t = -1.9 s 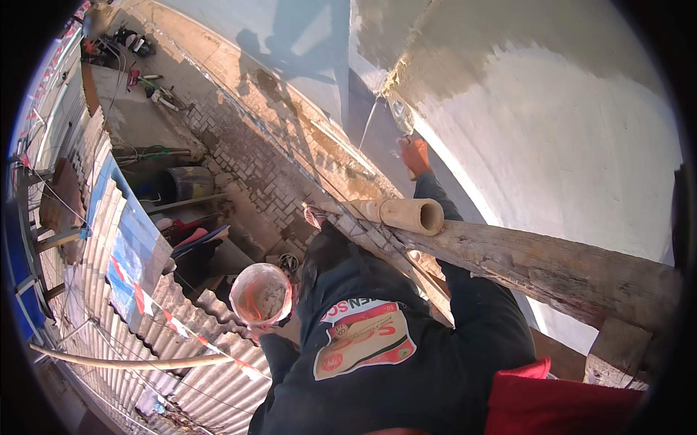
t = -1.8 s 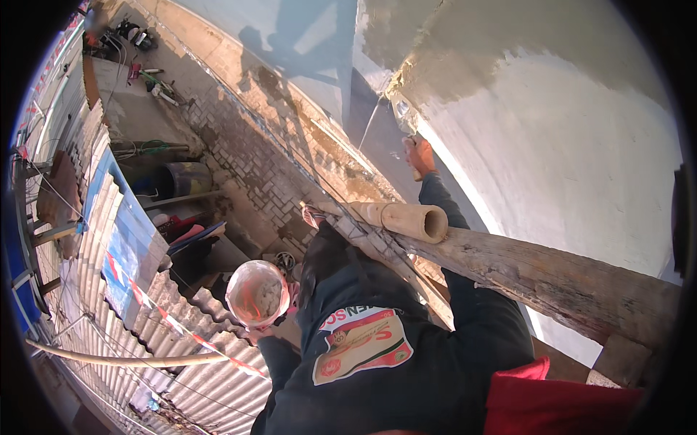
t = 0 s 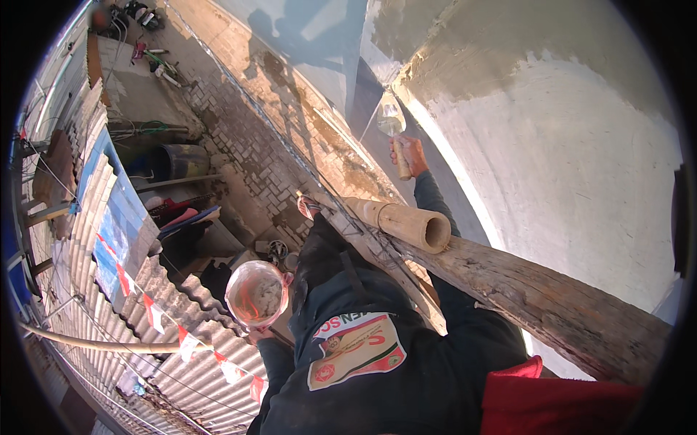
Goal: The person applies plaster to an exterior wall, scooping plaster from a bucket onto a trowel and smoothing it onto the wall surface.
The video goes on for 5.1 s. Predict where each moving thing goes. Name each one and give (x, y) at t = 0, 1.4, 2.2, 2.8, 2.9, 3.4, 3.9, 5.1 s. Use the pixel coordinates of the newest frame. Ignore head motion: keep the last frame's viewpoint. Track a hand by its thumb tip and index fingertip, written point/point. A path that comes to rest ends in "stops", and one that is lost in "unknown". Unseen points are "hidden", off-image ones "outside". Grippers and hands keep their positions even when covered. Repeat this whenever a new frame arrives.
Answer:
small pink plaster bucket: (257, 294) (261, 296) (264, 279) (273, 279) (271, 278) (264, 269) (259, 268) (263, 280)
steel trowel with wooden handle: (393, 125) (410, 124) (417, 118) (431, 103) (440, 100) (484, 77) (453, 101) (439, 72)
left hand: (249, 323)/(250, 323) (252, 324)/(255, 321) (260, 309)/(262, 306) (268, 310)/(269, 307) (267, 305)/(269, 303) (261, 293)/(267, 289) (261, 292)/(265, 288) (280, 306)/(276, 299)
right hand: (398, 135)/(391, 141) (408, 139)/(407, 148) (411, 139)/(418, 137) (435, 131)/(441, 129) (442, 132)/(448, 129) (472, 126)/(479, 124) (443, 130)/(448, 130) (435, 102)/(442, 103)

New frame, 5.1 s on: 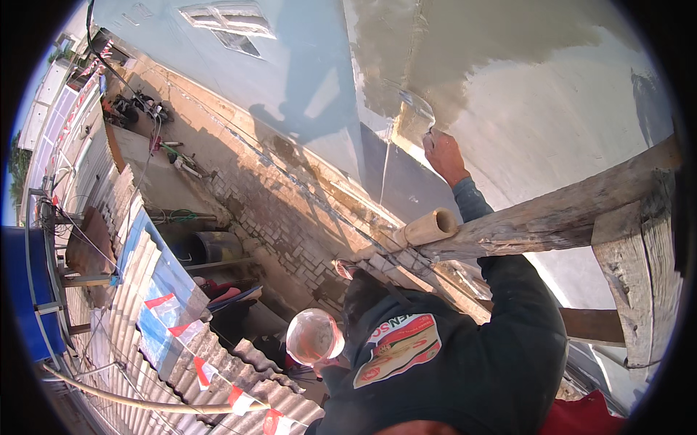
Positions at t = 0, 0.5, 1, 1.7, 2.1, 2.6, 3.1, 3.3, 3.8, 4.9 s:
small pink plaster bucket: (314, 337) (315, 334) (316, 334) (313, 330) (312, 328) (315, 328) (311, 324) (308, 320) (276, 263) hidden
steel trowel with wooden handle: (423, 115) (421, 126) (417, 138) (418, 139) (419, 139) (427, 138) (424, 144) (422, 154) (474, 200) (603, 392)
left hand: (333, 359)/(328, 353) (324, 357)/(323, 356) (317, 358)/(318, 355) (314, 354)/(317, 352) (315, 352)/(316, 351) (316, 356)/(319, 351) (309, 348)/(314, 344) (296, 341)/(301, 338) (232, 293)/(237, 278) unknown
right hand: (427, 140)/(432, 139) (423, 148)/(429, 146) (423, 156)/(427, 153) (424, 159)/(427, 158) (421, 157)/(427, 160) (444, 159)/(442, 149) (433, 164)/(432, 158) (431, 174)/(432, 178) (495, 237)/(480, 246) (565, 422)/(580, 421)

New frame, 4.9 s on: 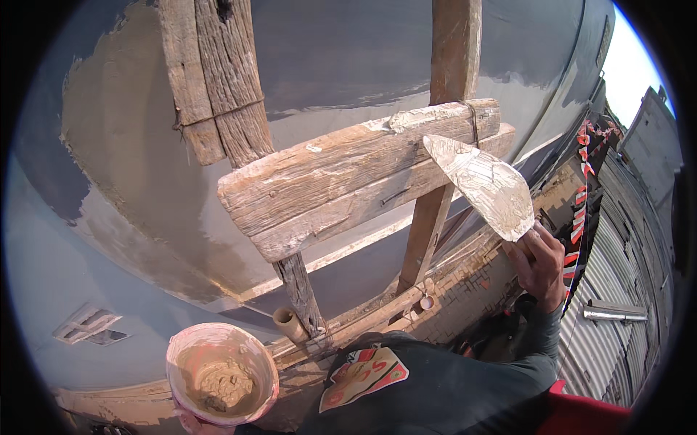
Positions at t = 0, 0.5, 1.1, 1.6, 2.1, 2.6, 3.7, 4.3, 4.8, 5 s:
small pink plaster bucket: hidden hidden (219, 414) outside outside outside (236, 426) (247, 428) (243, 420) (239, 416)
steel trowel with wooden handle: (492, 198) (501, 127) (438, 254) (368, 261) (271, 286) (245, 287) (245, 353) (238, 350) (233, 362) (261, 371)
right hand: (510, 244)/(516, 225) (550, 188)/(551, 168) (486, 282)/(472, 255) (386, 281)/(390, 276) (289, 290)/(299, 289) (257, 290)/(264, 291) (265, 331)/(251, 328) (245, 316)/(231, 324) (239, 322)/(224, 335) (266, 334)/(252, 346)

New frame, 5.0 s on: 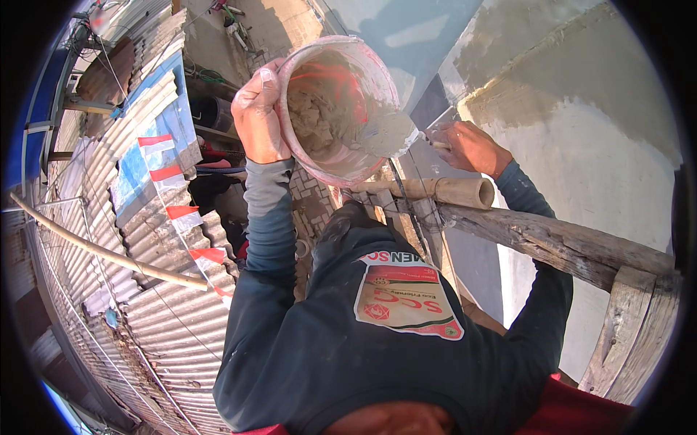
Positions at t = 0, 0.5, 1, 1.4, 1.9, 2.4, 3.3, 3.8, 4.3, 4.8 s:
small pink plaster bucket: (338, 109) (321, 100) (285, 174) (273, 187) (277, 196) (277, 194) (274, 200) stops
steel trowel with wooden handle: (394, 134) (462, 89) (480, 116) (475, 114) (475, 111) (476, 110) (474, 107) (477, 105) (469, 120) (481, 134)
left hand: (266, 68)/(287, 59) (241, 104)/(258, 86) (236, 182)/(245, 172) (227, 207)/(232, 197) (234, 212)/(238, 203) (234, 213)/(238, 204) (235, 219)/(239, 212) (236, 220)/(239, 215) (240, 220)/(242, 216) (248, 220)/(250, 218)
right hand: (444, 148)/(430, 128) (472, 132)/(470, 127) (472, 128)/(472, 136) (471, 127)/(470, 134) (470, 126)/(470, 133) (467, 123)/(466, 131) (468, 118)/(468, 128) (472, 120)/(471, 129) (462, 126)/(462, 134) (472, 151)/(475, 159)

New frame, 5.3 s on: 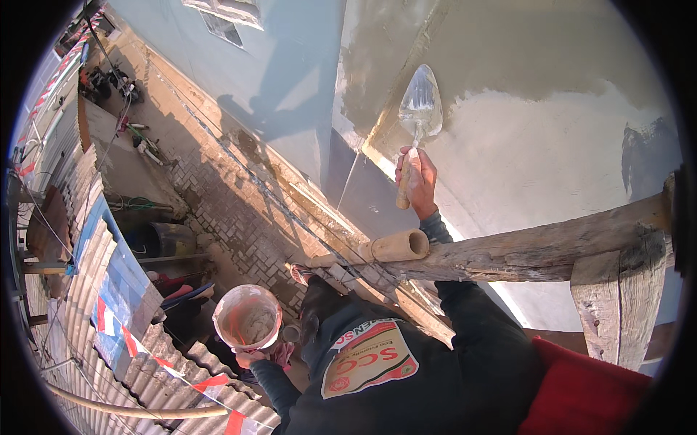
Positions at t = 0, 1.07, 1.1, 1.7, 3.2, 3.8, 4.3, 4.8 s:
small pink plaster bucket: (247, 318) (256, 331) (255, 332) (253, 339) (256, 326) (259, 334) (256, 329) (256, 325)
steel trowel with wooden handle: (419, 115) (406, 119) (405, 121) (384, 151) (392, 167) (403, 171) (393, 167) (402, 162)
left hand: (234, 345)/(238, 342) (247, 362)/(251, 358) (247, 362)/(251, 359) (246, 371)/(247, 366) (249, 357)/(251, 352) (254, 364)/(255, 359) (252, 358)/(254, 354) (251, 353)/(254, 348)
right hand: (415, 152)/(403, 152) (401, 147)/(390, 151) (400, 149)/(389, 153) (380, 172)/(373, 177) (397, 183)/(404, 179) (411, 191)/(416, 194) (399, 184)/(405, 184) (404, 185)/(409, 190)

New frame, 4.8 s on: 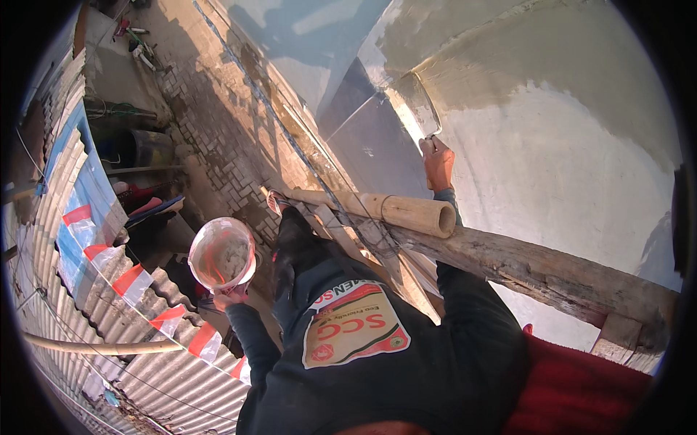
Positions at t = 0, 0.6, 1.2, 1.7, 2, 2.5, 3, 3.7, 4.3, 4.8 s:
small pink plaster bucket: (222, 254) (219, 262) (222, 250) (219, 234) (215, 231) (215, 239) (218, 234) (221, 231) (221, 233) (220, 237)
steel trowel with wooden handle: (426, 117) (407, 119) (427, 110) (485, 101) (453, 106) (489, 77) (444, 96) (463, 60) (459, 39) (579, 19)
left hand: (212, 287)/(216, 281) (210, 291)/(214, 288) (217, 279)/(221, 279) (220, 265)/(218, 260) (217, 262)/(215, 258) (216, 264)/(216, 260) (220, 266)/(221, 262) (223, 262)/(225, 262) (224, 259)/(224, 257) (218, 263)/(224, 263)
right hand: (421, 142)/(424, 148) (406, 136)/(410, 140) (423, 135)/(426, 140) (465, 130)/(465, 137) (444, 135)/(447, 145) (476, 112)/(472, 124) (441, 118)/(442, 129) (449, 82)/(449, 94) (455, 67)/(454, 79) (564, 56)/(550, 61)

